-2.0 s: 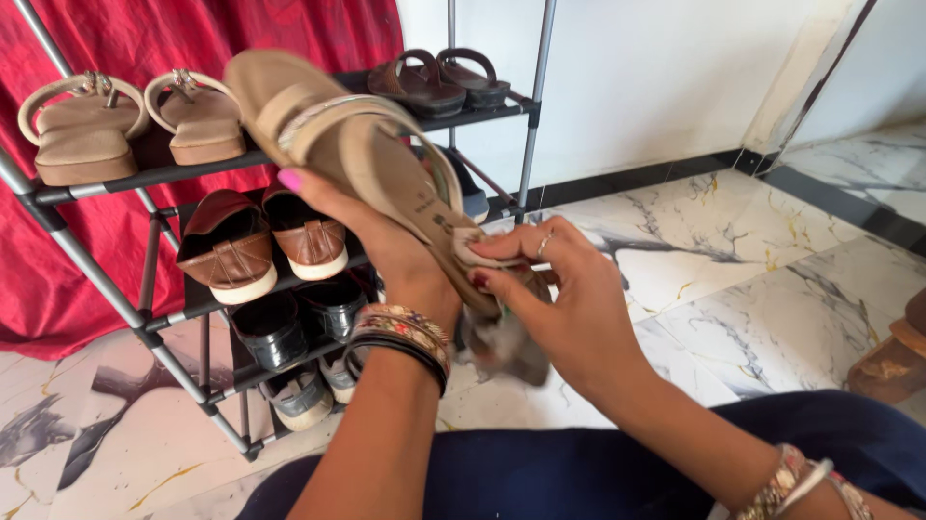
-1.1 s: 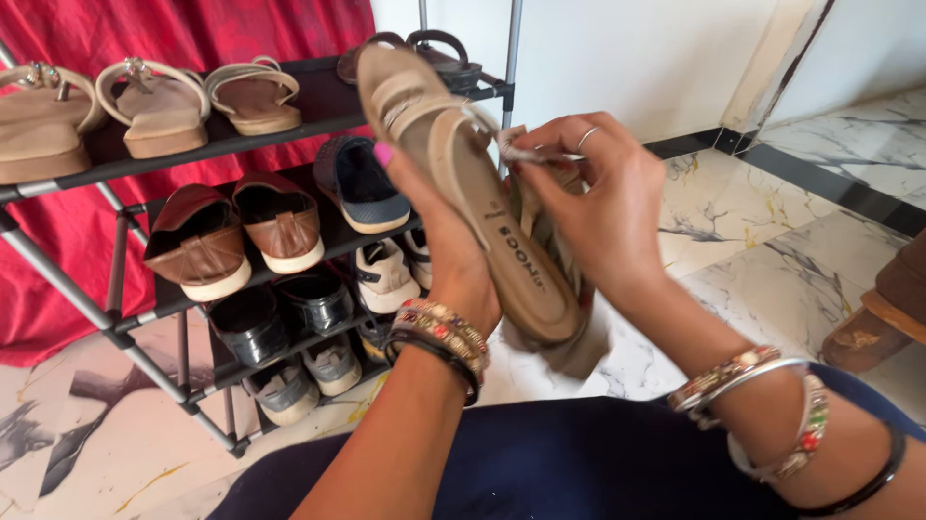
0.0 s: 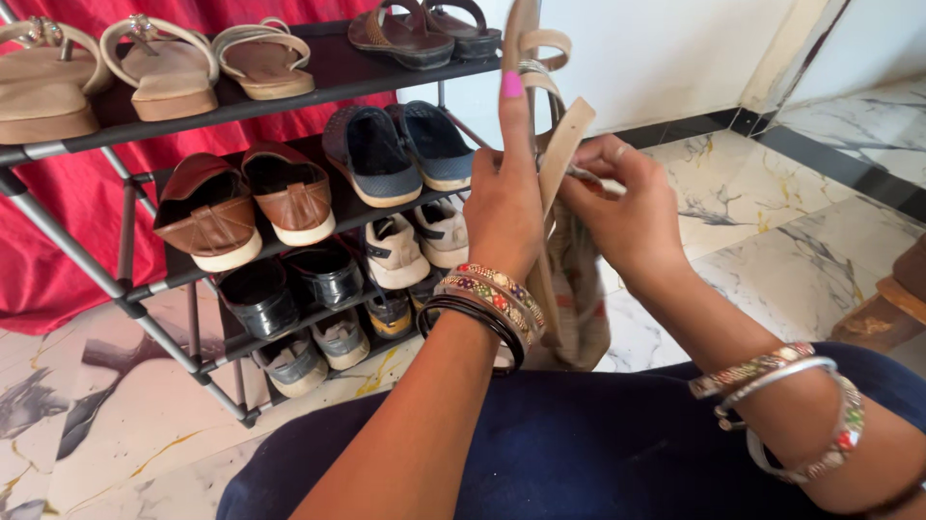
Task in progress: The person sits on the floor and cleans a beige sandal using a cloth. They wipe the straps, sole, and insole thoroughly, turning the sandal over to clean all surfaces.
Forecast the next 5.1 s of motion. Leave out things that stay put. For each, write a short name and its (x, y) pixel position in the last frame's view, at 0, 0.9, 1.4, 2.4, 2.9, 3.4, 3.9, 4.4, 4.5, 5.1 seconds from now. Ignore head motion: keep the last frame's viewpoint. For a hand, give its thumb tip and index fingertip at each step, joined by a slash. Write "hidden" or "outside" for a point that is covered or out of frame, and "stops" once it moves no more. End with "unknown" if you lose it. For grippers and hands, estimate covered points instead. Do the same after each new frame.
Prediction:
beige strappy sandal: (544, 166) (529, 165) (531, 172) (503, 139) (509, 151) (534, 153) (528, 145) (511, 136) (496, 146) (504, 152)
beige-grey cleaning cloth: (576, 274) (569, 267) (578, 265) (599, 206) (577, 283) (634, 208) (643, 178) (598, 184) (547, 251) (588, 191)
left hand: (513, 114)/(517, 168) (485, 107)/(517, 159) (474, 105)/(528, 156) (401, 90)/(503, 70) (437, 86)/(529, 100) (463, 75)/(547, 65) (453, 61)/(556, 79) (449, 66)/(532, 94) (439, 72)/(522, 101) (479, 87)/(461, 121)
right hand: (557, 181)/(567, 170) (564, 187)/(559, 187) (556, 186)/(554, 192) (596, 157)/(595, 149) (548, 183)/(533, 165) (618, 100)/(618, 84) (681, 68)/(687, 50) (607, 159)/(583, 170) (549, 214)/(531, 213) (627, 88)/(606, 89)

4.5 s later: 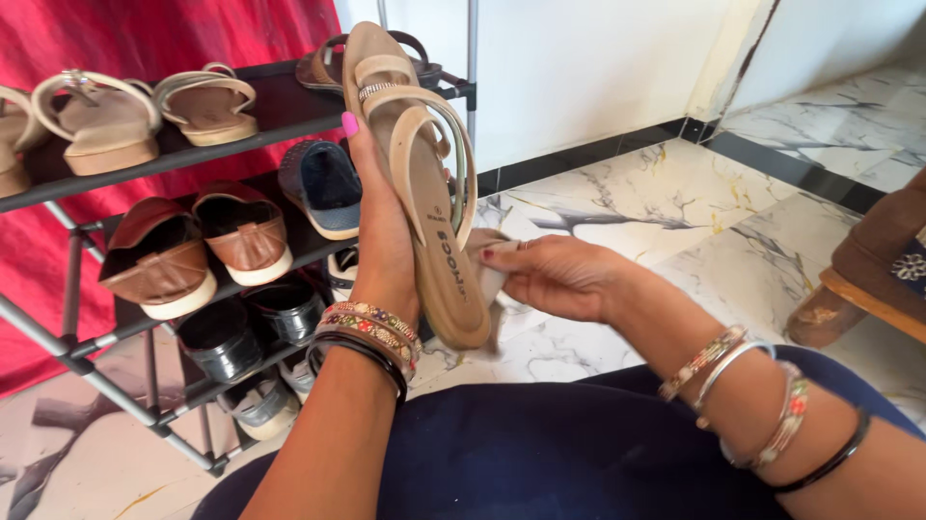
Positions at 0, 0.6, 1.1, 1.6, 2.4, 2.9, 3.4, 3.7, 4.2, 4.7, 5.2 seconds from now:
beige strappy sandal: (420, 181) (434, 184) (460, 193) (492, 198) (468, 194) (503, 196) (468, 213) (464, 207) (477, 210) (433, 206) (384, 198)
beige-grey cleaning cloth: (489, 274) (511, 217) (502, 220) (547, 352) (508, 254) (554, 306) (517, 254) (519, 247) (526, 250) (599, 252) (454, 262)
left hand: (350, 116)/(443, 135) (394, 127)/(393, 155) (421, 140)/(393, 163) (488, 153)/(431, 156) (430, 145)/(420, 160) (420, 134)/(440, 147) (358, 141)/(400, 129) (346, 141)/(425, 142) (363, 146)/(404, 123) (285, 156)/(362, 135) (219, 128)/(340, 112)
right hand: (486, 239)/(472, 239) (532, 120)/(516, 121) (477, 205)/(495, 166) (527, 144)/(493, 187) (490, 188)/(476, 177) (526, 151)/(516, 177) (488, 184)/(464, 198) (506, 143)/(501, 209) (518, 170)/(498, 213) (649, 100)/(596, 141) (454, 258)/(433, 207)

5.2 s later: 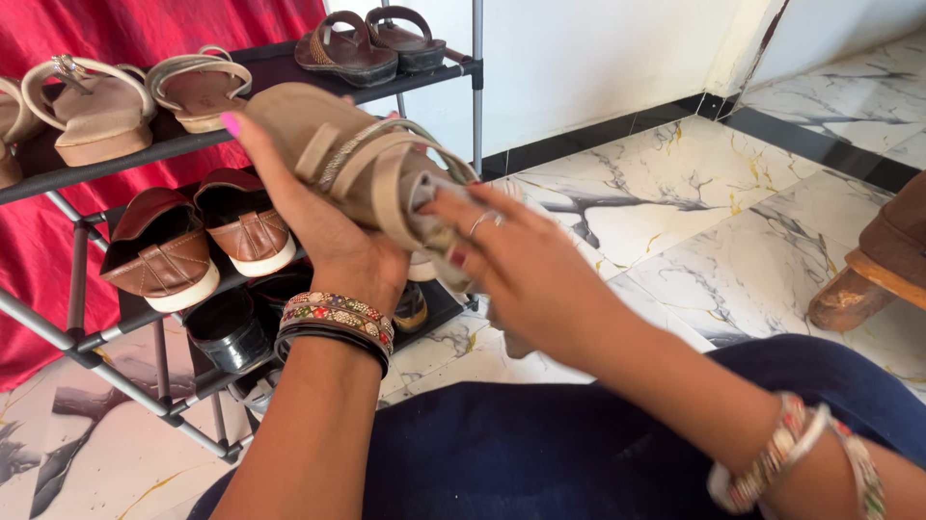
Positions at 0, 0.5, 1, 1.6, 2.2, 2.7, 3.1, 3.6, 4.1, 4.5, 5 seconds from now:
beige strappy sandal: (388, 185) (405, 223) (415, 225) (427, 225) (401, 227) (373, 207) (367, 207) (379, 221) (380, 229) (399, 248) (405, 251)
beige-grey cleaning cloth: (463, 253) (478, 316) (450, 238) (563, 347) (447, 253) (434, 255) (427, 237) (412, 230) (409, 224) (424, 233) (416, 232)
left hand: (205, 112)/(338, 93) (270, 125)/(377, 139) (292, 142)/(403, 158) (313, 150)/(423, 156) (247, 145)/(355, 140) (214, 164)/(317, 132) (212, 166)/(317, 129) (224, 170)/(325, 140) (238, 185)/(351, 154) (249, 175)/(362, 162) (273, 181)/(366, 158)
right hand: (463, 248)/(439, 194) (483, 302)/(419, 265) (490, 294)/(403, 225) (464, 264)/(417, 214) (458, 255)/(406, 214) (458, 284)/(406, 217) (443, 285)/(377, 217) (461, 292)/(393, 253) (454, 285)/(394, 243) (464, 303)/(395, 253) (466, 297)/(407, 254)

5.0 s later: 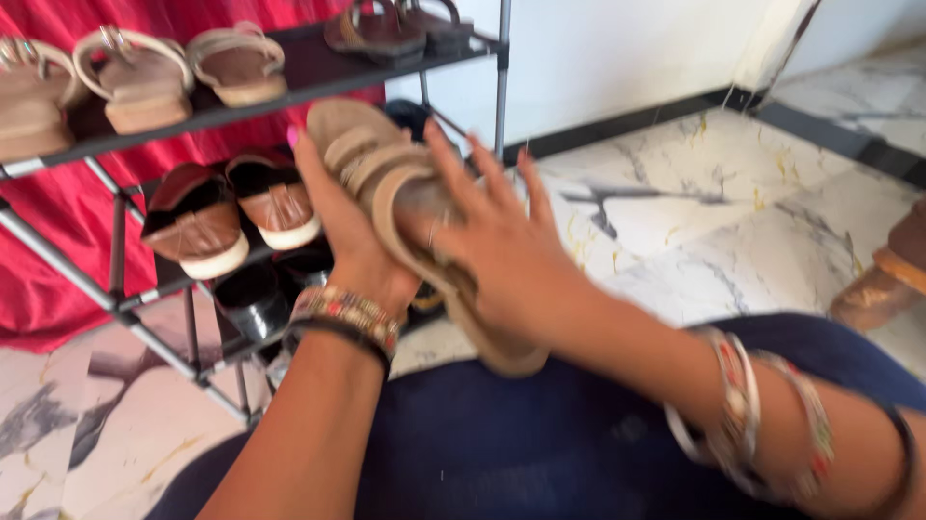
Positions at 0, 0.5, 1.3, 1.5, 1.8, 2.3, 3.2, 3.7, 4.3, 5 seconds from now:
beige strappy sandal: (417, 224) (420, 217) (455, 248) (452, 245) (439, 243) (382, 209) (426, 191) (430, 178) (423, 211) (465, 275)
beige-grey cleaning cloth: (428, 205) (437, 194) (509, 300) (526, 302) (509, 297) (415, 224) (469, 185) (515, 181) (492, 202) (547, 203)
left hand: (292, 150)/(382, 132) (287, 122)/(392, 125) (351, 149)/(456, 156) (357, 112)/(435, 114) (329, 116)/(423, 125) (247, 99)/(345, 103) (363, 92)/(392, 99) (337, 79)/(370, 95) (286, 77)/(412, 98) (424, 104)/(493, 155)
right hand: (475, 271)/(419, 227) (454, 249)/(411, 209) (466, 259)/(425, 185) (438, 235)/(432, 162) (434, 253)/(397, 172) (456, 256)/(373, 192) (460, 164)/(475, 77) (510, 116)/(511, 102) (476, 132)/(451, 131) (490, 134)/(474, 117)

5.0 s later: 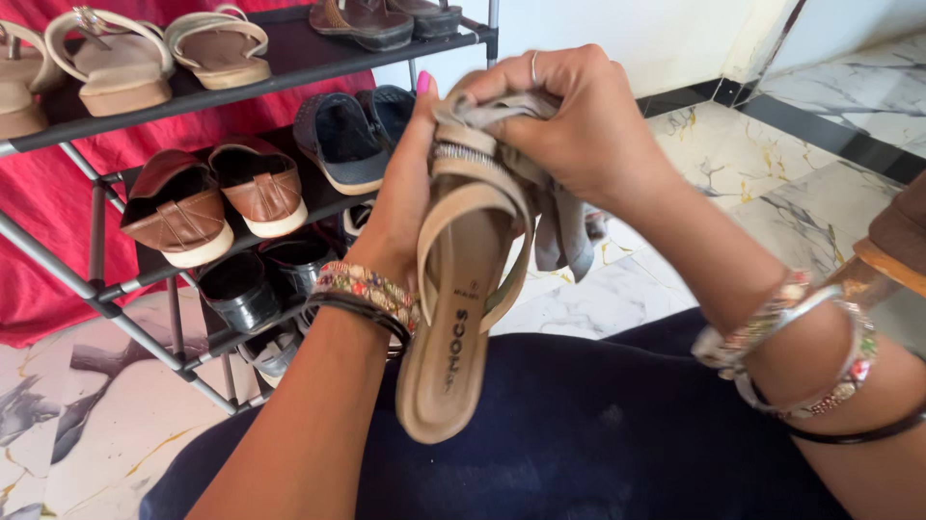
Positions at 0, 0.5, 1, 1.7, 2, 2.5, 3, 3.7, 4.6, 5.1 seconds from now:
beige strappy sandal: (466, 260) (485, 250) (483, 272) (486, 267) (492, 264) (480, 244) (468, 238) (459, 234) (430, 213) (436, 202)
beige-grey cleaning cloth: (550, 188) (579, 190) (564, 201) (560, 190) (554, 201) (564, 203) (560, 215) (568, 218) (548, 218) (469, 218)
left hand: (427, 83)/(495, 138) (447, 86)/(511, 134) (433, 77)/(502, 128) (446, 89)/(513, 135) (430, 76)/(511, 121) (381, 69)/(487, 116) (389, 83)/(468, 116) (378, 72)/(448, 99) (329, 66)/(425, 72) (319, 58)/(419, 66)
right hand: (493, 116)/(477, 98) (523, 106)/(508, 85) (512, 110)/(498, 94) (513, 103)/(514, 84) (499, 90)/(496, 74) (514, 114)/(505, 99) (497, 144)/(484, 133) (507, 127)/(495, 111) (511, 137)/(493, 125) (449, 200)/(422, 173)

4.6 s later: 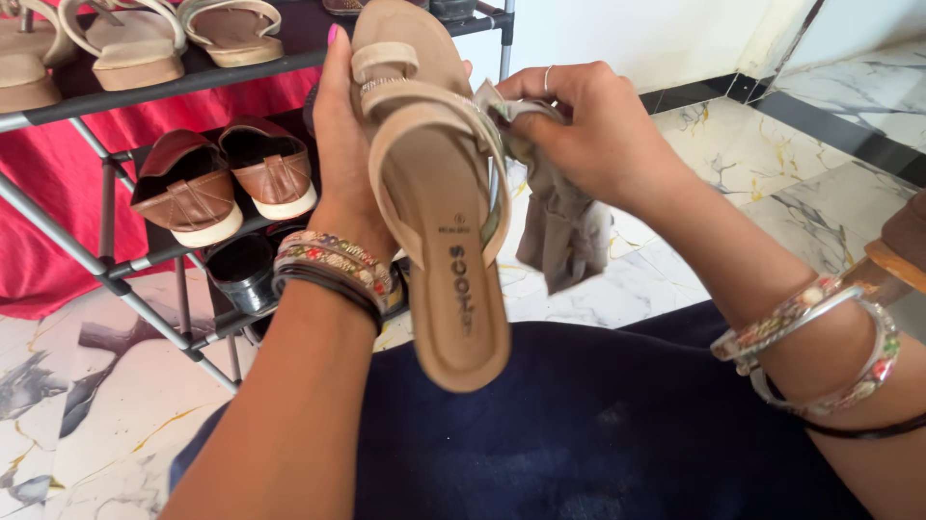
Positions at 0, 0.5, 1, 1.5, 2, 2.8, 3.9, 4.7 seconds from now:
beige strappy sandal: (437, 195) (443, 184) (414, 175) (445, 179) (423, 175) (406, 105) (426, 78) (344, 82)
beige-grey cleaning cloth: (557, 202) (478, 199) (487, 240) (504, 245) (509, 242) (487, 275) (522, 248) (486, 260)
left hand: (335, 40)/(435, 48) (325, 31)/(428, 42) (283, 39)/(404, 46) (323, 59)/(408, 65) (281, 72)/(376, 66) (328, 79)/(426, 68) (354, 51)/(448, 43) (268, 67)/(352, 37)
right hand: (522, 118)/(503, 105) (457, 180)/(430, 152) (443, 226)/(427, 199) (456, 215)/(434, 186) (483, 215)/(460, 192) (456, 215)/(433, 180) (462, 156)/(450, 136) (450, 190)/(434, 172)

